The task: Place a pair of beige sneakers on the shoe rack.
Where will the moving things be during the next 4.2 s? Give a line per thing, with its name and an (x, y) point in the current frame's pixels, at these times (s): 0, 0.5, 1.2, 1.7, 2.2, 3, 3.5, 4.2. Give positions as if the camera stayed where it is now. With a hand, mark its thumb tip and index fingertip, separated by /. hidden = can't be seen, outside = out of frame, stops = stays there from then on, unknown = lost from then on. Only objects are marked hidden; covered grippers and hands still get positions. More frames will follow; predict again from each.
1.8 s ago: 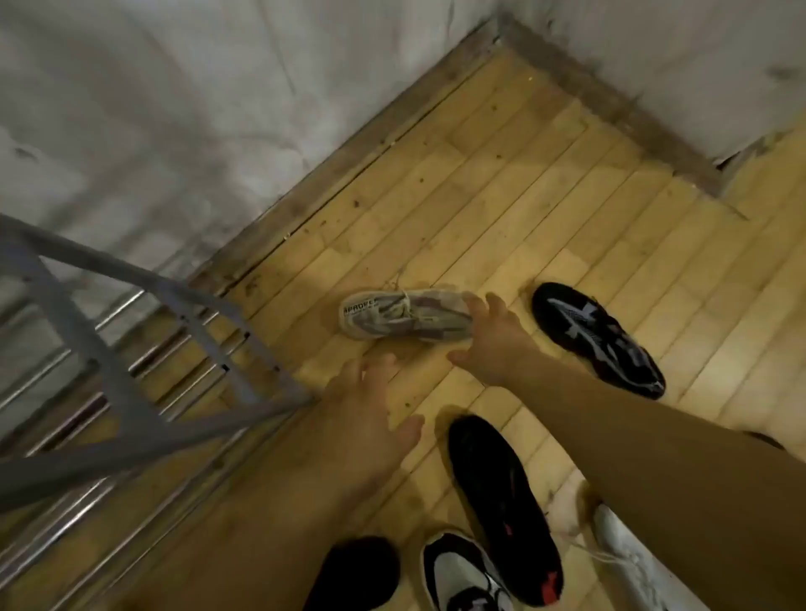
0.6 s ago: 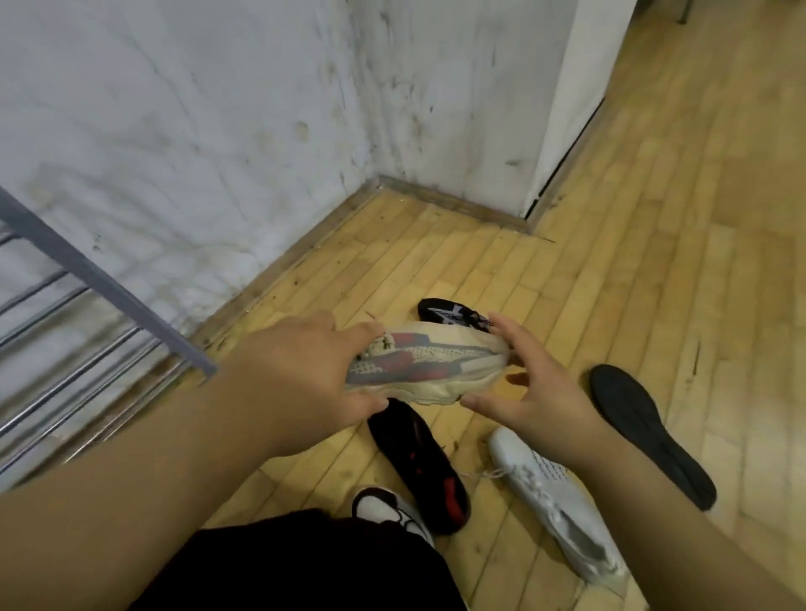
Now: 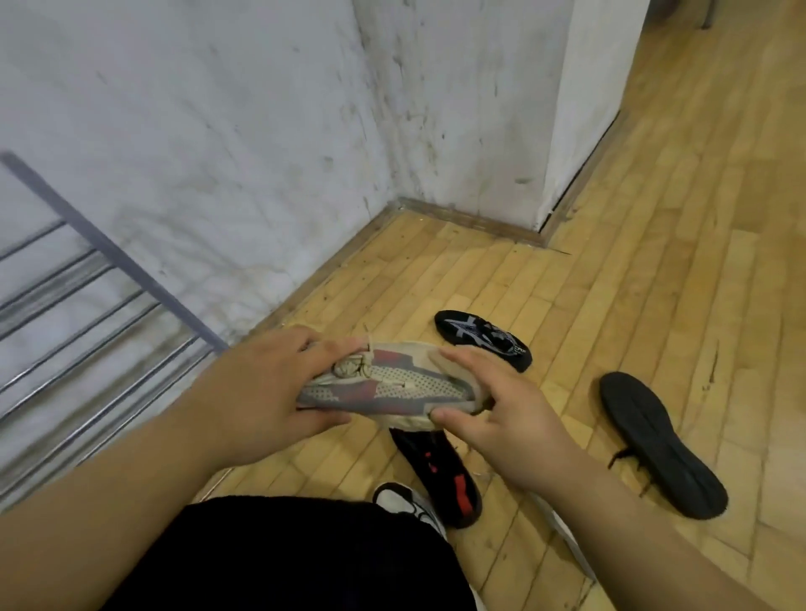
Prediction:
beige sneaker with gray and pink panels: (393, 383) outside outside outside outside hidden hidden hidden
left hand: (354, 414)/(364, 340) outside outside outside outside unknown
right hand: (432, 415)/(436, 349) outside outside outside outside unknown

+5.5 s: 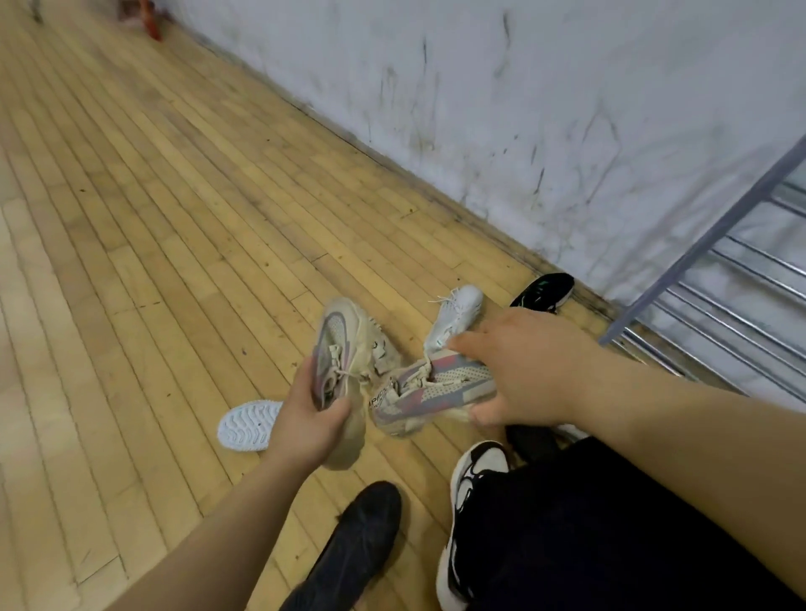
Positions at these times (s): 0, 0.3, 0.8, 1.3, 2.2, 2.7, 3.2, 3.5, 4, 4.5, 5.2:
beige sneaker with gray and pink panels: (438, 391) (713, 323) outside outside outside outside outside outside outside outside outside
beige sneaker with gray and pink panels: (340, 382) (722, 239) outside outside outside outside outside outside hidden outside outside
left hand: (353, 394)/(323, 343) (556, 285)/(546, 196) outside outside outside outside outside outside outside outside outside
right hand: (460, 411)/(452, 347) (749, 361)/(751, 294) outside outside outside outside outside outside outside outside outside

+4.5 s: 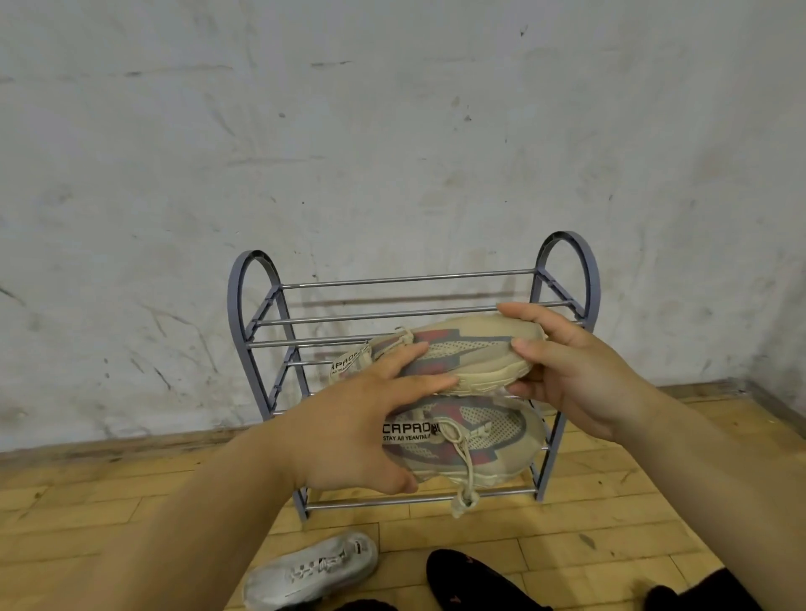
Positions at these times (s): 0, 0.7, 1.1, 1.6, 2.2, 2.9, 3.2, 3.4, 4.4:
beige sneaker with gray and pink panels: (441, 355) (427, 318) (402, 282) (371, 257) (395, 318) (397, 318) (407, 319) (407, 320) (417, 334)
beige sneaker with gray and pink panels: (453, 438) (454, 383) (444, 343) (467, 314) (490, 328) (487, 327) (487, 323) (496, 323) (498, 335)
left hand: (418, 484)/(462, 371) (428, 441)/(414, 320) (429, 402)/(384, 293) (402, 298)/(362, 244) (415, 328)/(420, 317) (388, 341)/(376, 297) (407, 350)/(393, 309) (406, 344)/(392, 305) (411, 379)/(409, 318)
right hand: (509, 344)/(495, 313) (500, 337)/(511, 293) (475, 355)/(489, 297) (497, 304)/(514, 260) (519, 296)/(521, 285) (485, 329)/(511, 285) (485, 315)/(512, 283) (507, 310)/(518, 294) (517, 350)/(505, 309)

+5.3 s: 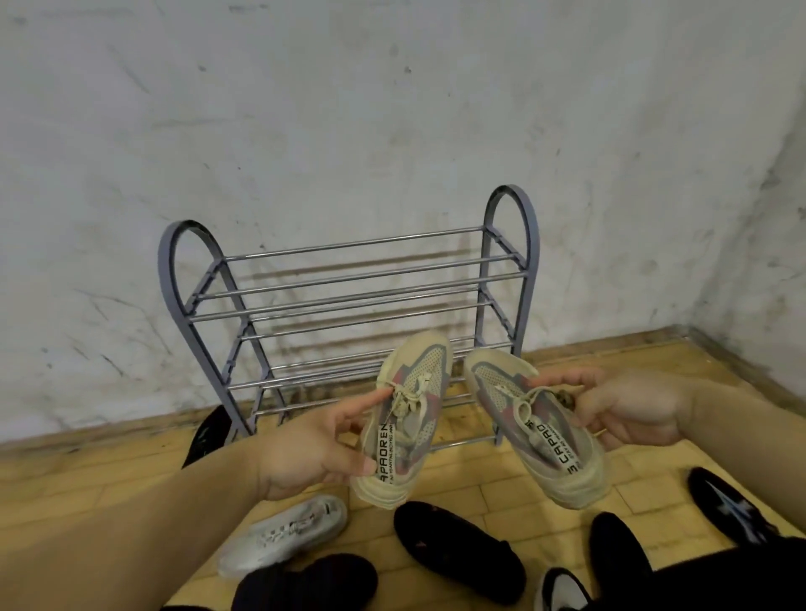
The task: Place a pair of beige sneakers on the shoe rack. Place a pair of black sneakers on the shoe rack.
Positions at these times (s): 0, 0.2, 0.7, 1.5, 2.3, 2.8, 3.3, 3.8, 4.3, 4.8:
beige sneaker with gray and pink panels: (405, 416) (414, 435) (414, 412) (423, 371) (430, 366) stops
beige sneaker with gray and pink panels: (538, 426) (530, 440) (484, 406) (462, 363) (467, 359) stops
black sneaker with gray stripes: (306, 585) (306, 585) (306, 585) (306, 585) (306, 585) (306, 585) (306, 586) (368, 534) (389, 504) (414, 496)
black sneaker with orange marks: (460, 552) (460, 552) (460, 552) (460, 552) (460, 552) (460, 552) (446, 539) (450, 536) (465, 541) (465, 541)
left hand: (377, 474)/(397, 393) (389, 491)/(409, 412) (406, 453)/(407, 398) (432, 401)/(415, 368) (443, 400)/(424, 366) (424, 511)/(414, 472) (359, 598)/(356, 538) (381, 562)/(386, 497) (382, 447)/(407, 450) (411, 465)/(425, 430)
right hand: (581, 431)/(529, 389) (562, 443)/(519, 407) (501, 410)/(482, 380) (454, 401)/(463, 363) (474, 400)/(474, 369) (486, 521)/(475, 475) (469, 574)/(444, 522) (446, 552)/(432, 492) (419, 444)/(409, 396) (462, 436)/(447, 425)

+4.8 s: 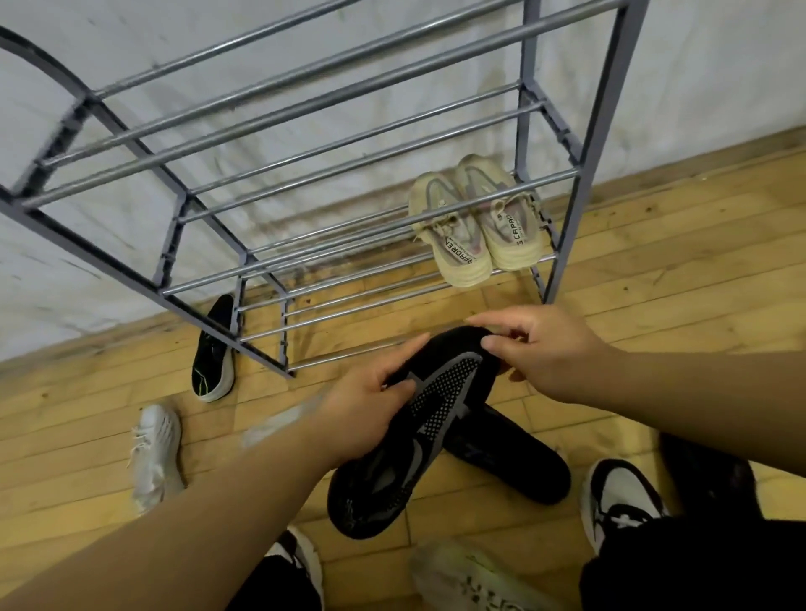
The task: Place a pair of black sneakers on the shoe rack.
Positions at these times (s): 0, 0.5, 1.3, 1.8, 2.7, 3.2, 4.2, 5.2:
black sneaker with gray stripes: (413, 428) (368, 453) stops
black sneaker with orange marks: (501, 451) (501, 451) (493, 432) (510, 414) (620, 340) outside outside outside
left hand: (412, 379)/(430, 330) (439, 441)/(428, 393) (483, 444)/(458, 413) (526, 435)/(493, 396) (593, 387)/(579, 318) outside outside outside
right hand: (487, 334)/(464, 318) (528, 400)/(518, 372) (619, 417)/(609, 380) (592, 427)/(574, 382) (646, 359)/(616, 288) outside outside outside

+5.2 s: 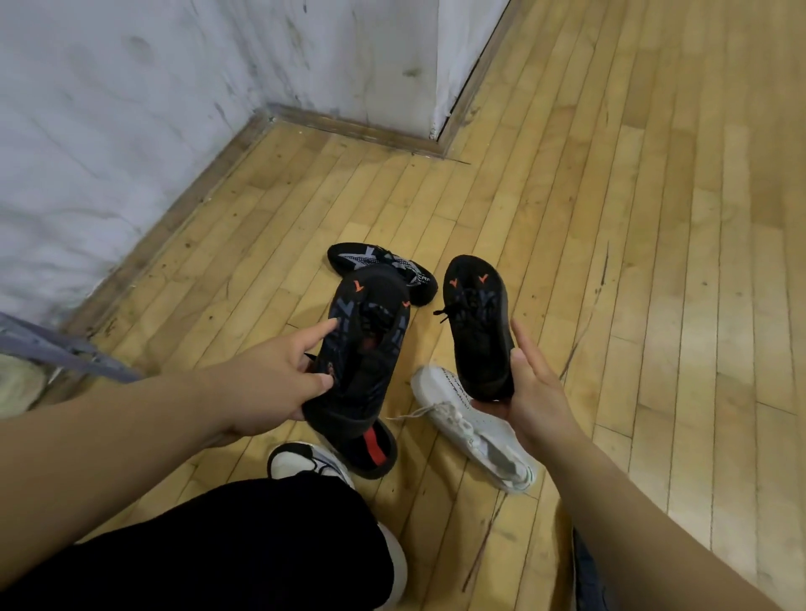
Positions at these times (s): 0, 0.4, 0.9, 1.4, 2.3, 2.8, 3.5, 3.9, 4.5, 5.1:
black sneaker with orange marks: (358, 349) (228, 276) hidden hidden hidden outside (105, 560) (104, 557) (40, 569) (4, 556)
black sneaker with orange marks: (479, 328) (311, 254) hidden hidden hidden outside (130, 472) (138, 471) (57, 482) (44, 454)
left hand: (333, 374)/(339, 312) (187, 318)/(185, 238) unknown
right hand: (516, 343)/(513, 311) (395, 280)/(371, 237) unknown

